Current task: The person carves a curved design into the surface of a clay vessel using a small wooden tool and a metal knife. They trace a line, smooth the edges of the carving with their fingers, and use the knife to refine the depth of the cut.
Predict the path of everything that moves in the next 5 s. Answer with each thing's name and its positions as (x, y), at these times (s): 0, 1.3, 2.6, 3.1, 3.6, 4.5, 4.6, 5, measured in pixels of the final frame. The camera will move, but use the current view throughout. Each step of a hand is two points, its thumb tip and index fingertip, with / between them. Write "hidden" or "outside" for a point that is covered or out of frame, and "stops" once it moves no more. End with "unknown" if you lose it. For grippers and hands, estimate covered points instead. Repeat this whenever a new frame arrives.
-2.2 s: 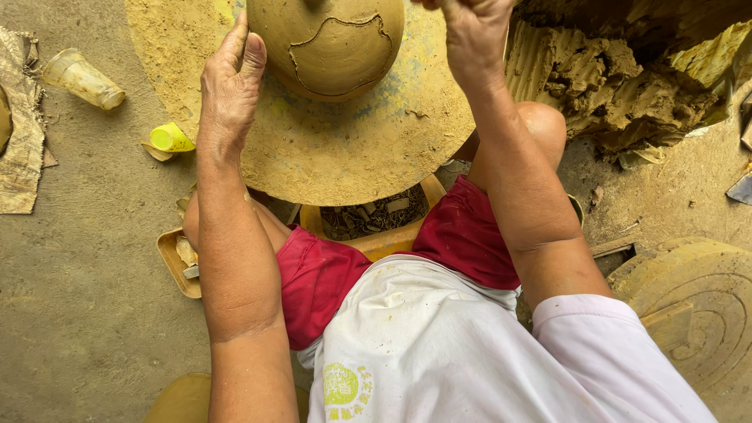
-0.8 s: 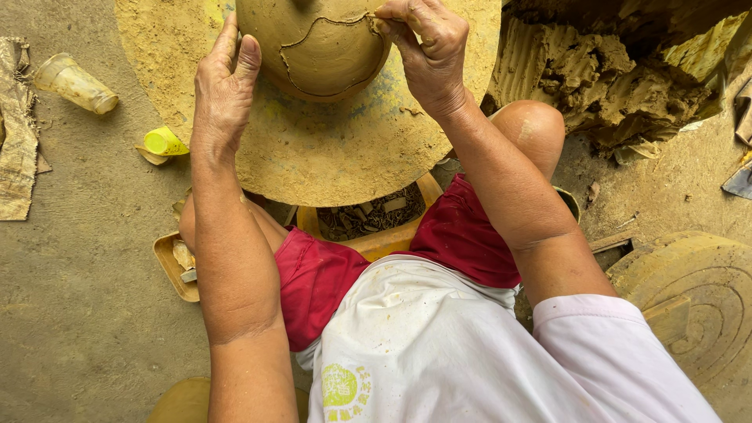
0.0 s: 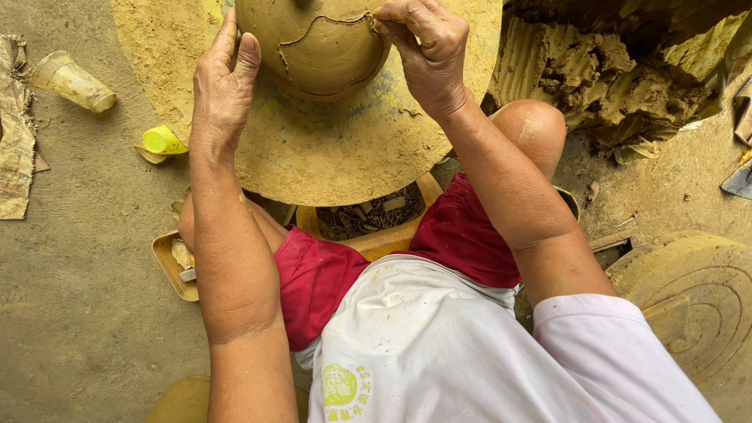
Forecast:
small wooden carving stick: (374, 15) (375, 20) (359, 64) (361, 77) stops
left hand: (259, 42)/(233, 2) (259, 43)/(232, 3) (297, 60)/(279, 62) (234, 23)/outside (249, 30)/(234, 3) stops
right hand: (378, 20)/(378, 15) (377, 21)/(381, 19) (371, 64)/(372, 55) (372, 80)/(378, 75) stops

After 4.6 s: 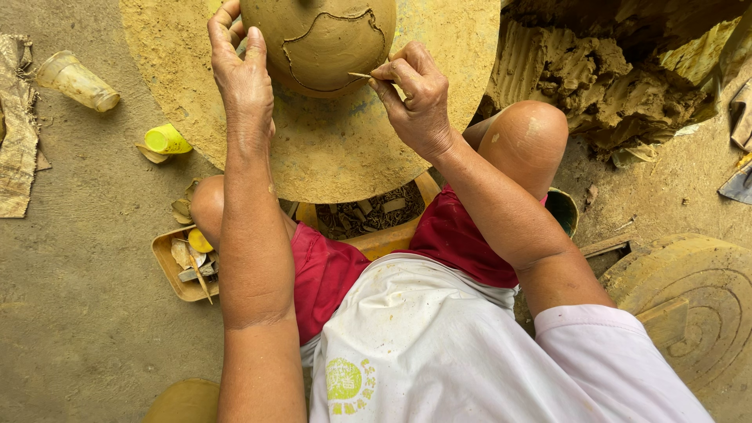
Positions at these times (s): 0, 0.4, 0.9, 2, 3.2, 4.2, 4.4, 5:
small wooden carving stick: (361, 75) (361, 76) (397, 33) hidden hidden (427, 24) (428, 23) (417, 4)
left hand: (255, 31)/(241, 4) (255, 32)/(242, 3) (242, 25)/(239, 1) (232, 27)/(252, 10) (225, 38)/(237, 9) (252, 31)/(237, 18) (260, 31)/(243, 15) (266, 37)/(232, 8)
right hand: (371, 78)/(378, 79) (372, 78)/(380, 79) (406, 42)/(405, 47) (412, 38)/(399, 16) (405, 43)/(396, 17) (416, 29)/(414, 4) (418, 23)/(414, 3) (421, 24)/(411, 12)

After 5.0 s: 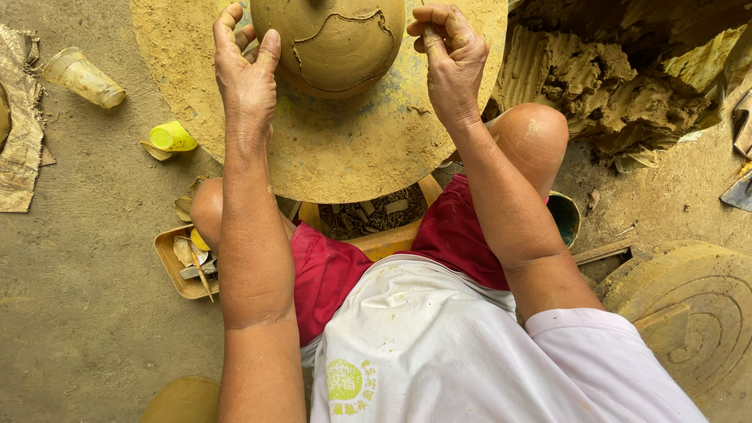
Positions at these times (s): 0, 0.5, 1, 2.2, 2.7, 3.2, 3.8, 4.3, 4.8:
round clay vessel: (329, 41) (329, 41) (329, 41) (329, 41) (329, 41) (329, 41) (335, 10) outside outside
small wooden carving stick: (424, 6) (424, 4) (429, 9) (379, 200) (377, 193) (402, 89) outside hidden hidden
left hand: (273, 36)/(239, 6) (276, 35)/(242, 5) (275, 42)/(219, 4) (378, 209)/(371, 194) (375, 202)/(362, 188) (330, 172)/(292, 146) (218, 38)/outside (150, 47)/outside (148, 51)/outside
right hand: (427, 25)/(418, 13) (429, 22)/(420, 13) (434, 19)/outside (386, 199)/(385, 193) (380, 195)/(382, 187) (419, 133)/(412, 135) outside outside outside

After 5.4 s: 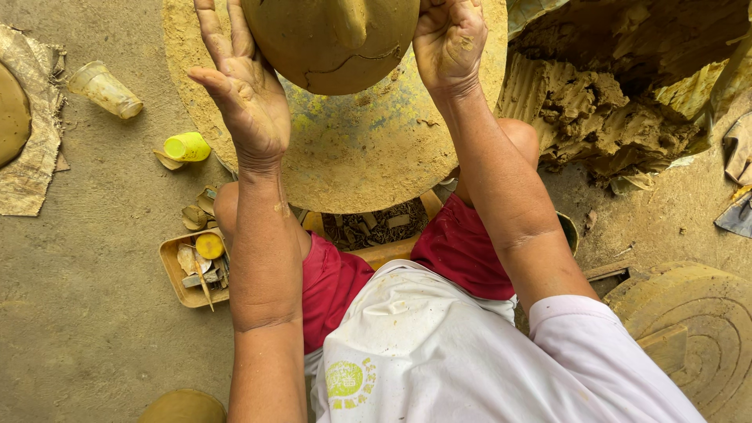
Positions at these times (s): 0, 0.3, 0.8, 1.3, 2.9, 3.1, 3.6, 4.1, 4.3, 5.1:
round clay vessel: (331, 35) (330, 38) (329, 42) (329, 45) (301, 87) stops
small wooden carving stick: hidden hidden hidden hidden hidden (331, 116) (153, 225) hidden hidden hidden
left hand: (189, 83)/(206, 12) (182, 83)/(203, 14) (190, 82)/(208, 18) (191, 81)/(208, 21) (252, 62)/(250, 51) (295, 147)/(290, 116) (147, 230)/(147, 221) (196, 229)/(202, 231) (195, 231)/(201, 241) (241, 245)/(231, 247)
right hand: outside outside outside/(427, 2) (444, 0)/(428, 6) (431, 8)/(428, 13) (348, 122)/(353, 113) (325, 172)/(311, 160) (344, 195)/(336, 174) (351, 200)/(349, 180) (342, 213)/(336, 189)

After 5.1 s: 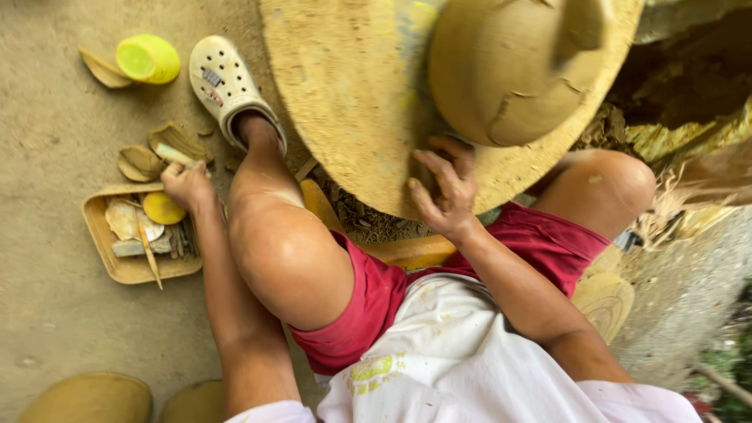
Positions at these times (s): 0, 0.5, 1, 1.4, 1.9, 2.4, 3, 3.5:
small metal knife: hidden (447, 307) (525, 327) (549, 352) (588, 286) (570, 223) (541, 88) (522, 61)
left hand: (200, 158)/(185, 158) (413, 331)/(392, 338) (517, 330)/(532, 327) (530, 345)/(542, 350) (488, 237)/(453, 218) outside/(347, 40) (411, 106)/outside (406, 104)/outside
right hand: (415, 180)/(421, 155) (441, 221)/(416, 220) (533, 317)/(520, 303) (559, 349)/(545, 330) (595, 297)/(588, 282) (571, 236)/(564, 227) (555, 93)/(544, 104) (540, 61)/(537, 88)

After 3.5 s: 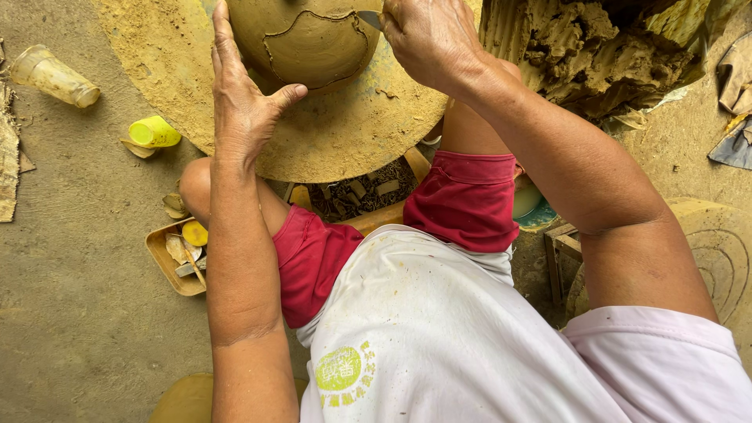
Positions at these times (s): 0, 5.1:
left hand: (309, 99)/(218, 7) (325, 82)/(240, 22)
right hand: (386, 11)/(405, 31) (416, 28)/(395, 21)

